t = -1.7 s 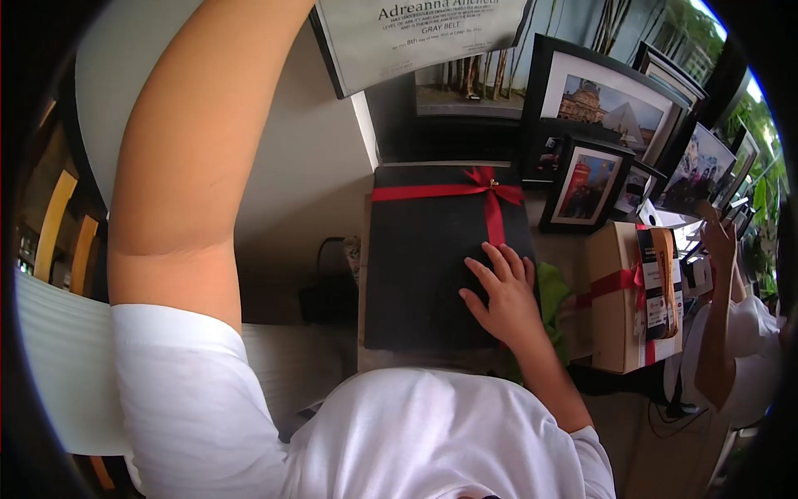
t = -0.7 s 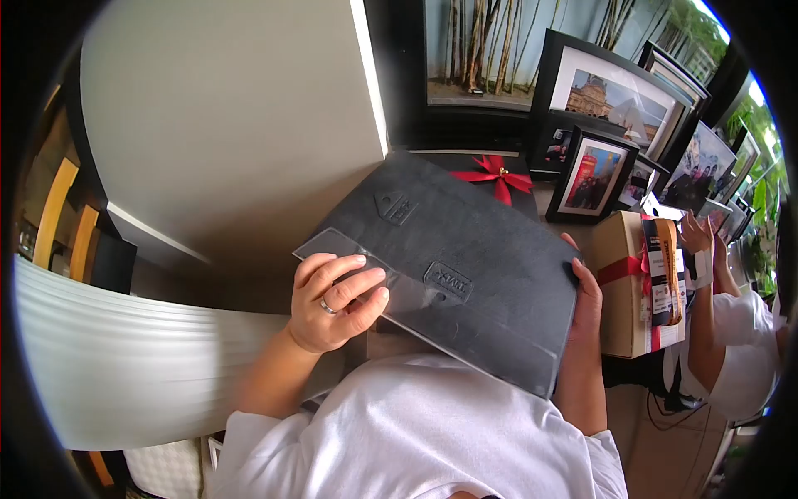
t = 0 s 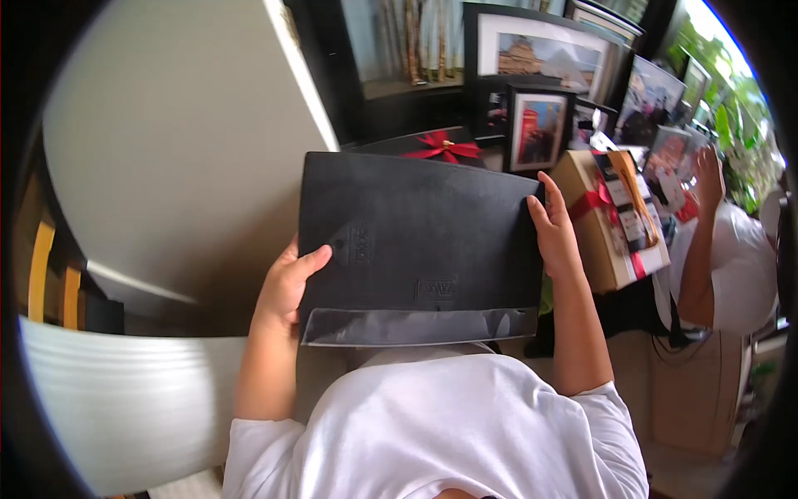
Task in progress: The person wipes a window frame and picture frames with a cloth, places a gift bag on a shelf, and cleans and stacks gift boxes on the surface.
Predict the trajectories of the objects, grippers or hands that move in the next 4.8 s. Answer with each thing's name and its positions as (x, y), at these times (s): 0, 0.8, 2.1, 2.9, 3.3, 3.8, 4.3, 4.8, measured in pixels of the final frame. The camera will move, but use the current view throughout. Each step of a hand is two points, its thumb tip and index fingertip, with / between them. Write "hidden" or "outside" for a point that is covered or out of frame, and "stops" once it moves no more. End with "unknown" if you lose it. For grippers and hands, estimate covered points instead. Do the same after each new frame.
black certificate holder: (421, 247) (557, 415) (426, 241) stops
left hand: (326, 247)/(332, 217) (505, 408)/(551, 399) (369, 258)/(354, 233) (426, 132)/(420, 107) (413, 130)/(405, 101) (408, 126)/(398, 99) stops
right hand: (533, 196)/(542, 175) (598, 425)/(640, 401) (497, 246)/(505, 222) (511, 249)/(513, 235) stops

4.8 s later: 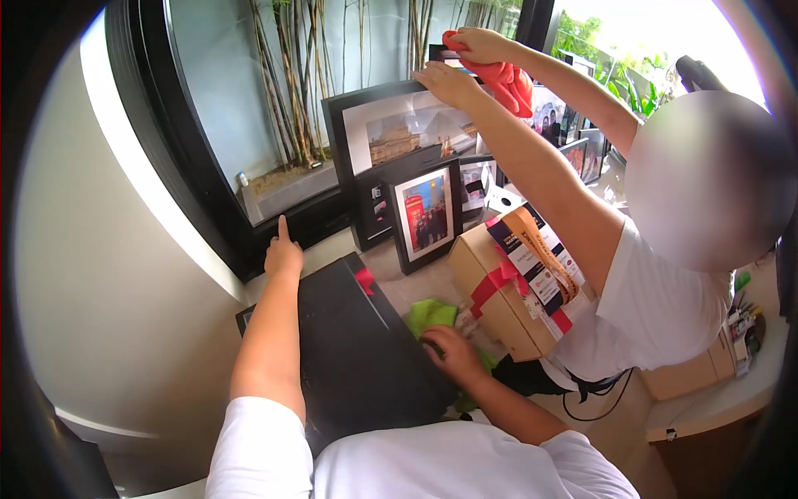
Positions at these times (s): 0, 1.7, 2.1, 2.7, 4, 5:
green cloth: (431, 319) (431, 319) (437, 338) (450, 375) (272, 251) (314, 244)
left hand: (294, 242)/(278, 214) (307, 249)/(303, 248) (303, 237)/(296, 235) (304, 291)/(299, 284) (303, 309)/(288, 287) (302, 307)/(289, 286)
right hand: (428, 349)/(427, 338) (435, 355)/(430, 342) (304, 201)/(305, 189) (318, 190)/(321, 177) (278, 237)/(271, 226) (320, 218)/(325, 203)

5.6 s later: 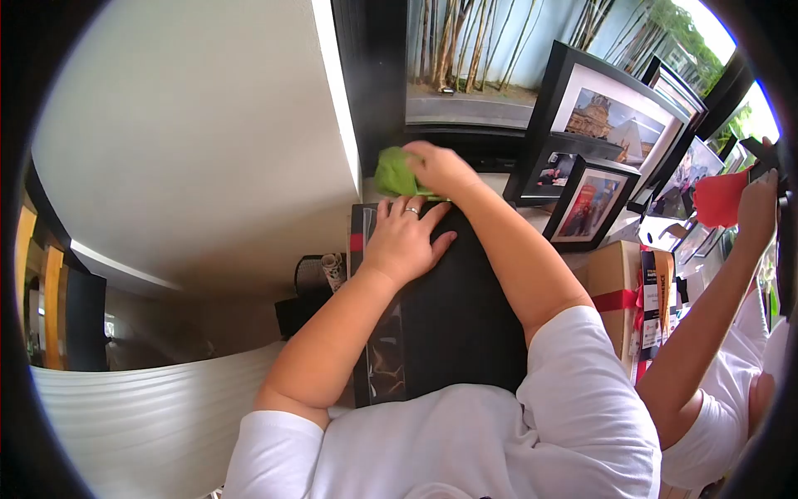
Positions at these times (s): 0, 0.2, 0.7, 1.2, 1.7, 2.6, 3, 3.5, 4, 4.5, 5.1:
green cloth: (399, 172) (413, 177) (413, 177) (413, 177) (413, 177) (404, 167) (413, 177) (451, 191) (446, 179) (435, 174) (449, 180)
black selfie stick: hidden hidden hidden (496, 130) (474, 113) (358, 131) (329, 140) (324, 140) (337, 135) (346, 132) (350, 130)
left hand: (450, 234)/(443, 204) (450, 235)/(442, 205) (449, 234)/(441, 204) (450, 235)/(442, 205) (451, 229)/(430, 186) (402, 191)/(395, 187) (392, 189)/(387, 184) (390, 187)/(384, 185) (395, 189)/(387, 183) (399, 189)/(392, 186) (401, 190)/(393, 186)
right hand: (417, 162)/(415, 152) (471, 161)/(472, 157) (480, 164)/(483, 163) (484, 104)/(478, 96) (483, 50)/(480, 42) (410, 187)/(400, 178) (404, 171)/(393, 162) (444, 168)/(442, 165) (438, 166)/(433, 159) (440, 163)/(438, 162) (457, 152)/(457, 151)

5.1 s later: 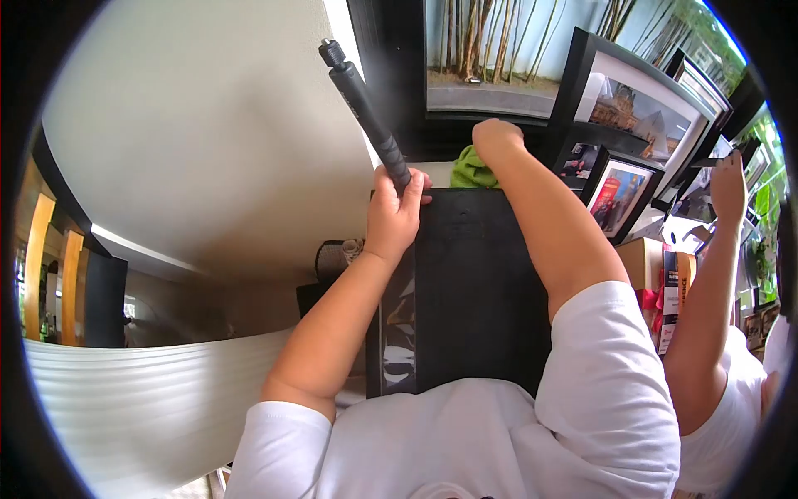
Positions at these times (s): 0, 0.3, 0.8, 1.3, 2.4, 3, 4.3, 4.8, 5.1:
green cloth: (471, 168) (439, 97) (431, 126) outside outside (420, 140) (423, 162) (420, 154) (446, 153)
black selfie stick: (368, 115) (368, 116) (371, 118) (381, 120) (389, 119) (389, 121) (367, 118) stops
right hand: (479, 140)/(479, 139) (449, 71)/(459, 50) (438, 95)/(433, 79) unknown

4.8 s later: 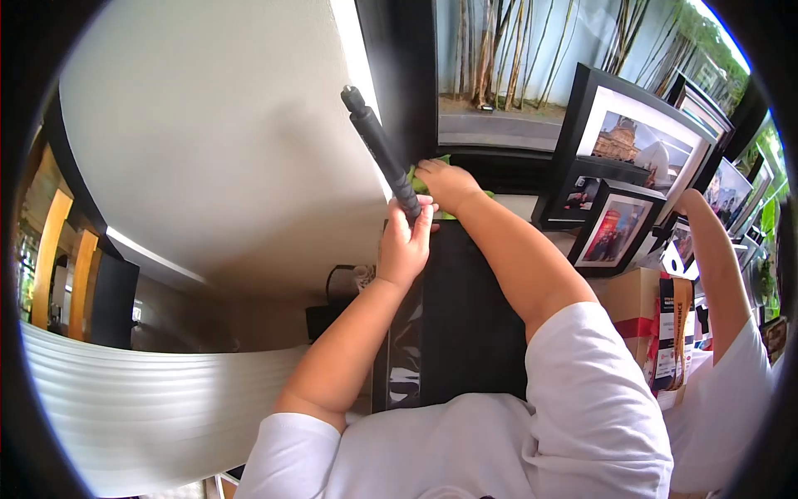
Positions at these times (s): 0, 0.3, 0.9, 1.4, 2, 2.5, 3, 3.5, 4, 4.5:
green cloth: (430, 187) (455, 187) (470, 175) (462, 185) (465, 179) (503, 198) (458, 199) (443, 198) (483, 199) (454, 197)
right hand: (428, 188)/(418, 174) (460, 184)/(455, 174) (466, 145)/(462, 126) (460, 167)/(450, 152) (467, 177)/(460, 155) (532, 180)/(536, 170) (463, 187)/(466, 185) (448, 188)/(431, 178) (512, 188)/(515, 187) (442, 193)/(433, 175)

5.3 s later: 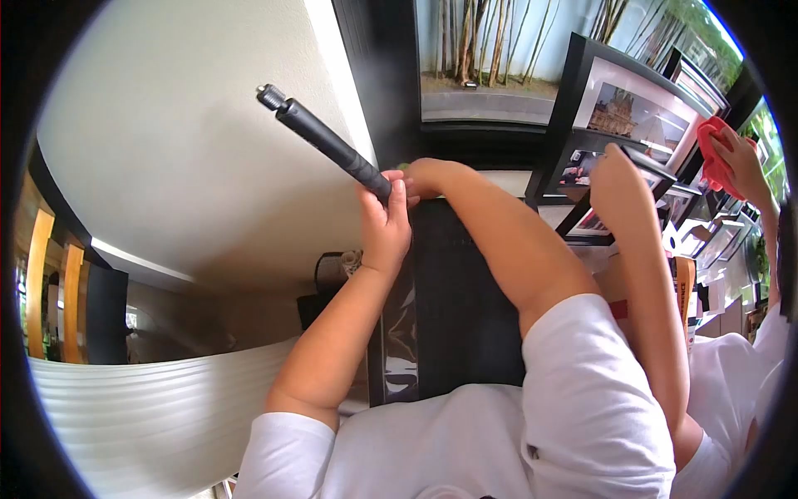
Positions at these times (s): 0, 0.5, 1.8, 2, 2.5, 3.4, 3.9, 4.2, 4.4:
green cloth: (404, 168) (447, 192) (444, 191) (444, 191) (443, 187) (476, 181) (437, 184) (482, 182) (495, 187)
black selfie stick: (327, 142) (329, 141) (351, 131) (354, 130) (343, 133) (337, 135) (335, 137) (338, 134) (341, 135)
right hand: (409, 198)/(411, 195) (435, 192)/(441, 186) (731, 148)/(706, 124) unknown

